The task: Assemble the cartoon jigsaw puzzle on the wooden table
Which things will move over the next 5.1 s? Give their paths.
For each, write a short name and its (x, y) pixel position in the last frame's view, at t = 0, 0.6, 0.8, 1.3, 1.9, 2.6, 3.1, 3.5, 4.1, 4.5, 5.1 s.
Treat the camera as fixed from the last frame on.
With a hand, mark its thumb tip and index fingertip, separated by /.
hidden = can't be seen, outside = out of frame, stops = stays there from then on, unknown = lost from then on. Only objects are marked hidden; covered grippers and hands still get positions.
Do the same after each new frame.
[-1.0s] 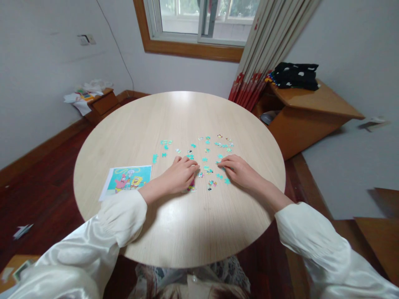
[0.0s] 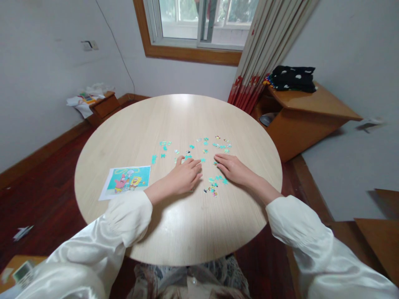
turquoise puzzle piece: (215, 145) (215, 145) (215, 145) (200, 155) (192, 158) stops
left hand: (201, 175)/(202, 173) (184, 163)/(189, 163) (184, 164)/(188, 164) (187, 166)/(190, 164) (188, 166)/(190, 163) (189, 166)/(191, 164) (179, 158)/(184, 158) (177, 159)/(182, 159) (177, 160)/(182, 161) (169, 156)/(172, 162) (165, 155)/(167, 162)
right hand: (217, 165)/(211, 160) (224, 153)/(221, 159) (220, 157)/(216, 162) (205, 158)/(198, 161) (198, 159)/(191, 161) (199, 158)/(194, 160) (207, 163)/(202, 162) (209, 166)/(204, 170) (211, 158)/(206, 161) (210, 155)/(204, 159) (235, 165)/(225, 166)

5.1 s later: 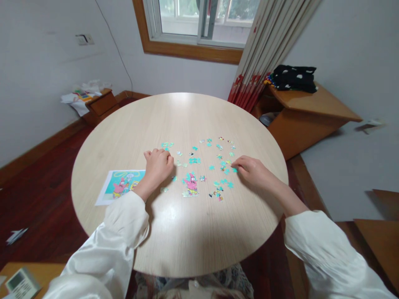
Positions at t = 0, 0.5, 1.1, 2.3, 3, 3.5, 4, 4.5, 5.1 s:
turquoise patterned puzzle piece: (219, 147) (219, 147) (219, 148) (205, 159) stops
left hand: (169, 156)/(171, 164) (169, 157)/(171, 164) (168, 159)/(170, 166) (170, 158)/(173, 165) (171, 158)/(173, 166) (172, 159)/(174, 167) (178, 169)/(184, 172) (173, 164)/(178, 168) (175, 168)/(183, 166)
right hand: (240, 167)/(229, 168) (235, 157)/(227, 154) (221, 149)/(218, 149) (208, 161)/(204, 162) (205, 163)/(204, 164) (212, 155)/(209, 154) (227, 152)/(221, 154) (222, 154)/(215, 156) (223, 159)/(218, 160)

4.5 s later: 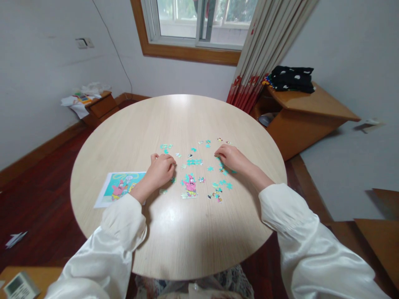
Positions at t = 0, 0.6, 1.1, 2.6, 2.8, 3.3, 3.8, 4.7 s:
teal and yellow puzzle piece: hidden (219, 157) (210, 162) (212, 164) stops
left hand: (171, 165)/(176, 169) (173, 169)/(182, 167) (174, 170)/(183, 170) (178, 168)/(180, 169) (178, 168)/(180, 170) (186, 166)/(187, 173) (209, 174)/(210, 173) (209, 174)/(210, 174)
right hand: (219, 154)/(213, 157) (221, 160)/(216, 160) (210, 162)/(208, 163) (214, 165)/(209, 164) (219, 162)/(213, 161) (227, 165)/(222, 165) (222, 162)/(217, 163) (221, 165)/(217, 165)

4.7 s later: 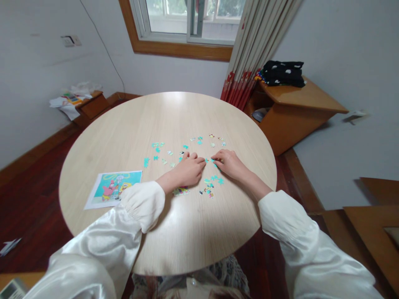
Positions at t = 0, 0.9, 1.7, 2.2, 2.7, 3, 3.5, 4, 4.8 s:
left hand: (201, 170)/(203, 170) (204, 171)/(207, 168) (184, 174)/(180, 184) (175, 185)/(174, 192) (174, 184)/(175, 189) (172, 183)/(172, 187) (166, 175)/(166, 179) (164, 175)/(164, 179) (167, 186)/(173, 188)
right hand: (214, 161)/(210, 161) (222, 164)/(218, 165) (230, 165)/(224, 165) (233, 171)/(229, 170) (227, 167)/(223, 167) (226, 166)/(222, 165) (228, 164)/(225, 164) stops

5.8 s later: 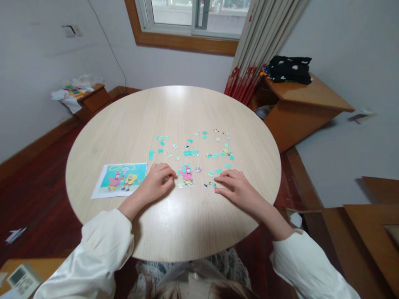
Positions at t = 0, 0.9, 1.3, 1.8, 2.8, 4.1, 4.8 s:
pale blue cartoon face puzzle piece: (198, 169) (198, 169) (198, 169) (198, 169) (204, 163) stops
black and teal puzzle piece: (206, 185) (206, 185) (206, 185) (206, 185) (206, 183) (204, 171) (204, 171)
left hand: (171, 177)/(176, 180) (181, 185)/(191, 176) (185, 190)/(193, 179) (184, 189)/(192, 181) (176, 190)/(191, 183) (176, 187)/(191, 181) (176, 187)/(190, 182)
right hand: (215, 188)/(213, 183) (216, 185)/(215, 184) (214, 178)/(212, 178) (203, 173)/(199, 172) (208, 183)/(204, 185) (223, 173)/(217, 172) (222, 180)/(217, 179)

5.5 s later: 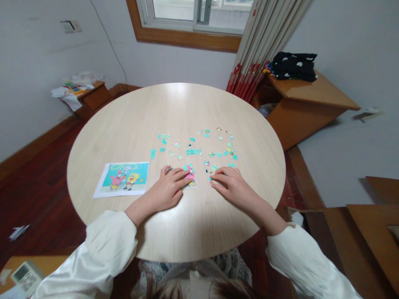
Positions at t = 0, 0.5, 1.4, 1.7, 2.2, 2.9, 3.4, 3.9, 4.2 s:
pink and teal puzzle piece: (211, 180) (197, 176) (206, 173) (205, 172) (205, 172) (205, 172) (205, 172) (205, 172) hidden
teal and yellow puzzle piece: (212, 154) (212, 154) (212, 154) (212, 154) (212, 154) (209, 156) (208, 161) (201, 164) (196, 169)
right hand: (212, 183)/(207, 181) (199, 181)/(196, 177) (206, 174)/(204, 172) (208, 172)/(205, 170) (236, 168)/(229, 168) (208, 163)/(205, 163) (209, 163)/(206, 164) (202, 164)/(200, 164) (196, 170)/(195, 171)

